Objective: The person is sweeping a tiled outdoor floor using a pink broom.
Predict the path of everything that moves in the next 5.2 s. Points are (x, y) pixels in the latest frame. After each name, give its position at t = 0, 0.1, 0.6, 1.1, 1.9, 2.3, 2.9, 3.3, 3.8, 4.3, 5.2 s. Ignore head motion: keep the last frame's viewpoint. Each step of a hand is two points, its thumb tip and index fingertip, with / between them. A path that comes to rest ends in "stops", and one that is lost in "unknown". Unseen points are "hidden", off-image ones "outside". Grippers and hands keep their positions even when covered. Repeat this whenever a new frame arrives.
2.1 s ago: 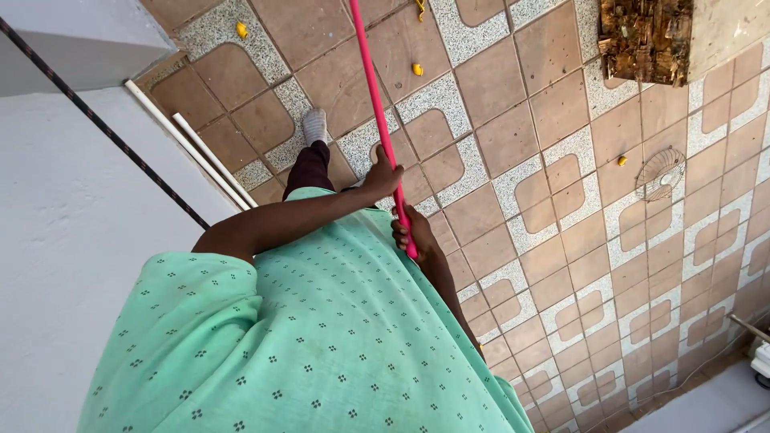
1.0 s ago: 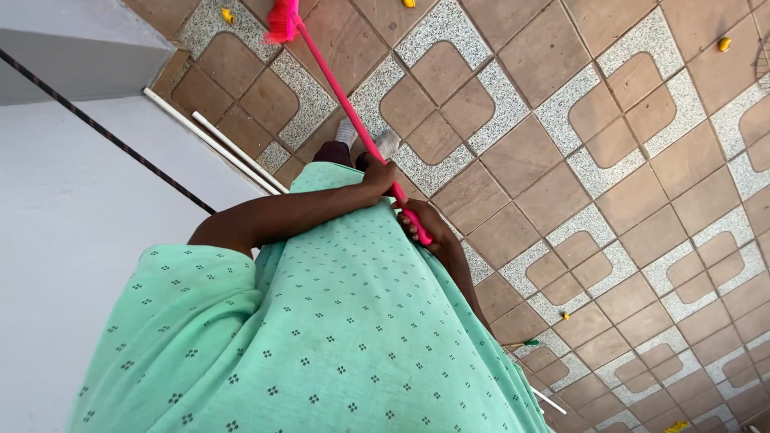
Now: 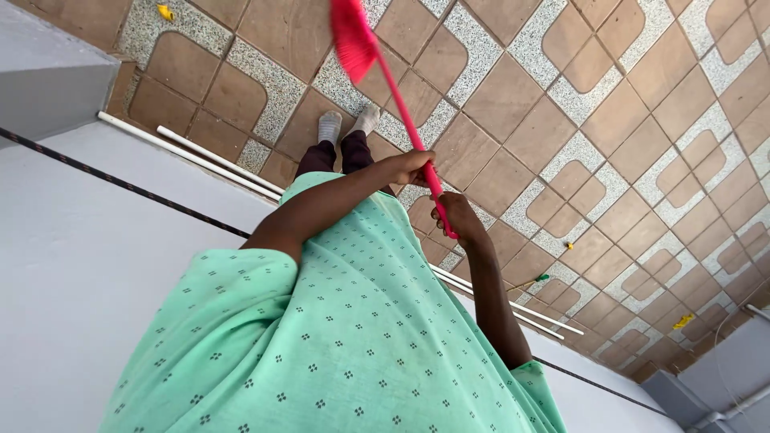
pink broom: (397, 99) (444, 101) (366, 88) (427, 42) (382, 10) (467, 25) (409, 31) (501, 61) (348, 84) (525, 97) (509, 164)
left hand: (432, 158)/(434, 165) (455, 155)/(455, 162) (427, 148)/(428, 162) (452, 115)/(451, 121) (413, 105)/(414, 113) (461, 135)/(458, 143) (443, 116)/(440, 126) (494, 122)/(488, 130) (414, 153)/(417, 162) (512, 146)/(505, 156) (457, 178)/(446, 185)
right hand: (442, 192)/(432, 201) (444, 190)/(438, 198) (437, 184)/(418, 190) (447, 136)/(440, 144) (419, 114)/(404, 116) (458, 149)/(446, 153) (451, 128)/(436, 132) (484, 136)/(473, 136) (448, 177)/(436, 187) (514, 174)/(499, 175) (460, 162)/(453, 163)

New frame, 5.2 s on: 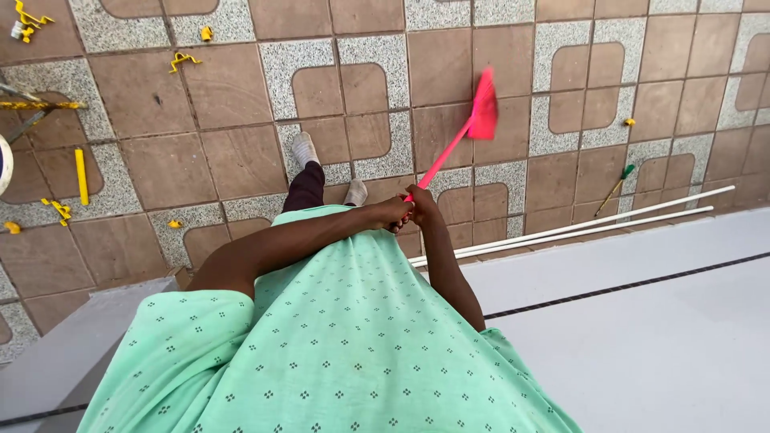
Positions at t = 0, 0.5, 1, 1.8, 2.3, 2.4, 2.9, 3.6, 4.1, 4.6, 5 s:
pink broom: (448, 152) (313, 65) outside outside outside outside outside outside outside outside outside
left hand: (411, 202)/(407, 214) (245, 130)/(243, 148) (335, 85)/(336, 104) (379, 15)/(390, 32) outside outside outside outside outside outside outside
right hand: (408, 182)/(404, 187) (270, 102)/(267, 104) (328, 33)/(328, 48) outside outside outside outside outside outside outside outside

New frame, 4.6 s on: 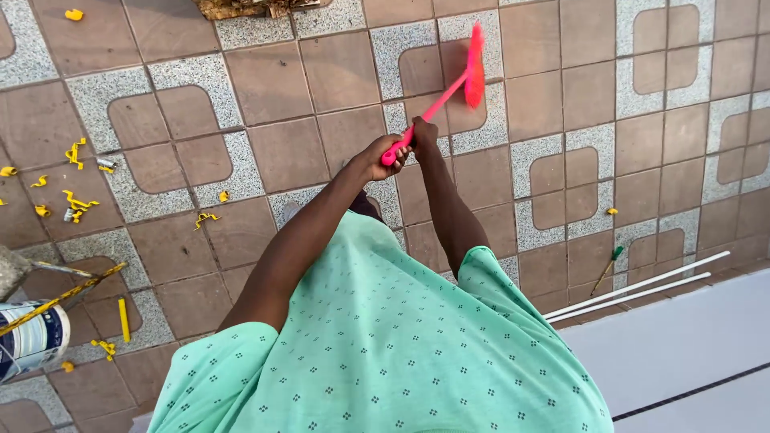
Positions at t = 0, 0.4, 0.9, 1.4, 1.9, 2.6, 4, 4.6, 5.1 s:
pink broom: (442, 100) (324, 84) (361, 86) (186, 99) (138, 129) (68, 119) (40, 35) (135, 272) (56, 190)
left hand: (403, 139)/(407, 150) (331, 143)/(341, 148) (359, 166)/(366, 175) (195, 143)/(204, 147) (166, 202)/(189, 207) (100, 152)/(117, 151) (144, 122)/(171, 112) (156, 229)/(157, 210) (111, 142)/(122, 139)
right hand: (412, 121)/(407, 130) (320, 113)/(321, 124) (356, 130)/(355, 138) (197, 127)/(204, 136) (172, 162)/(178, 168) (105, 137)/(114, 142) (100, 15)/(107, 22) (155, 225)/(162, 223) (92, 177)/(105, 175)

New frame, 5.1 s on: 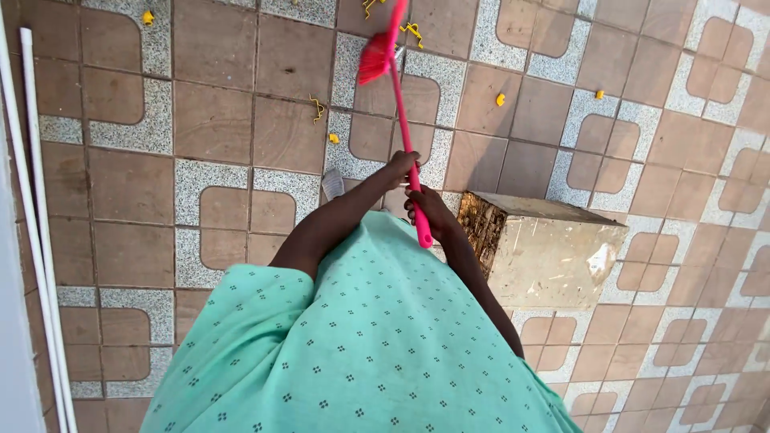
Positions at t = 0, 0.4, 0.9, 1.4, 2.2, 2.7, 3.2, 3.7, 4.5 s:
pink broom: (402, 114) (370, 114) (446, 96) (462, 112) (618, 165) (580, 171) (564, 76) (513, 42) (567, 102)
left hand: (419, 155)/(418, 163) (423, 169)/(424, 175) (458, 131)/(457, 140) (493, 173)/(497, 179) (594, 208)/(591, 219) (528, 170)/(519, 183) (553, 115)/(547, 131) (501, 94)/(498, 106) (535, 147)/(529, 158)
right hand: (409, 193)/(406, 192) (447, 214)/(434, 212) (466, 157)/(455, 160) (535, 197)/(524, 202) (636, 229)/(613, 230) (589, 217)/(572, 222) (585, 143)/(569, 150) (527, 95)/(514, 110) (547, 140)/(535, 144)

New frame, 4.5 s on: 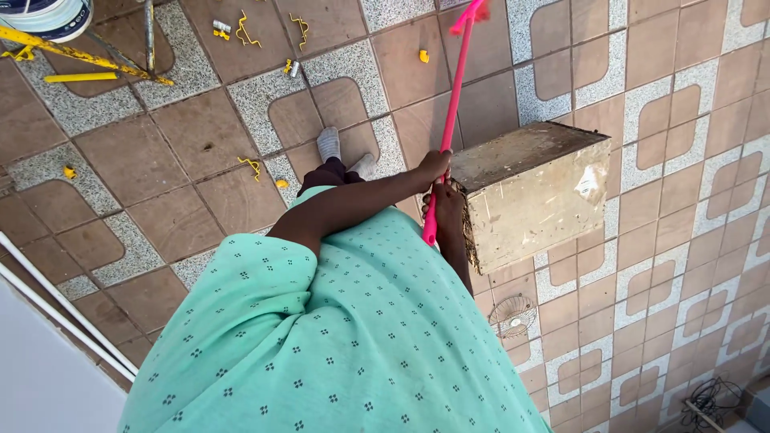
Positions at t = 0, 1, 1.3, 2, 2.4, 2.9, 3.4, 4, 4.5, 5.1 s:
pink broom: (454, 108) (422, 78) (327, 13) outside outside outside outside outside outside outside
left hand: (449, 153)/(448, 165) (438, 114)/(433, 125) (367, 55)/(377, 71) (397, 14)/(402, 27) (484, 50)/(478, 64) (477, 50)/(475, 57) outside outside outside outside
right hand: (437, 182)/(429, 188) (438, 155)/(429, 166) (388, 71)/(384, 89) (424, 12)/(413, 30) (503, 63)/(487, 78) (501, 38)/(485, 50) (526, 4)/(510, 19) outside outside outside

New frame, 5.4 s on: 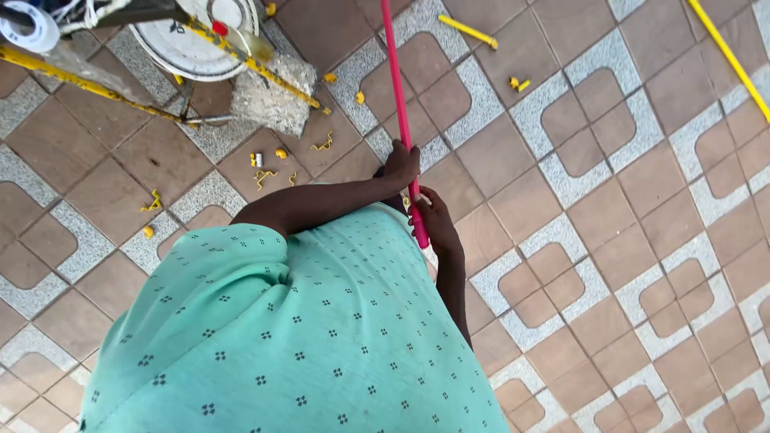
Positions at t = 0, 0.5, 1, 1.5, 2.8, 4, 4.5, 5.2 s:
pink broom: (399, 102) outside outside outside outside outside outside outside
left hand: (417, 148)/(404, 152) (430, 23)/(418, 33) outside outside outside outside outside outside
right hand: (417, 196)/(411, 191) (439, 77)/(433, 70) outside outside outside outside outside outside

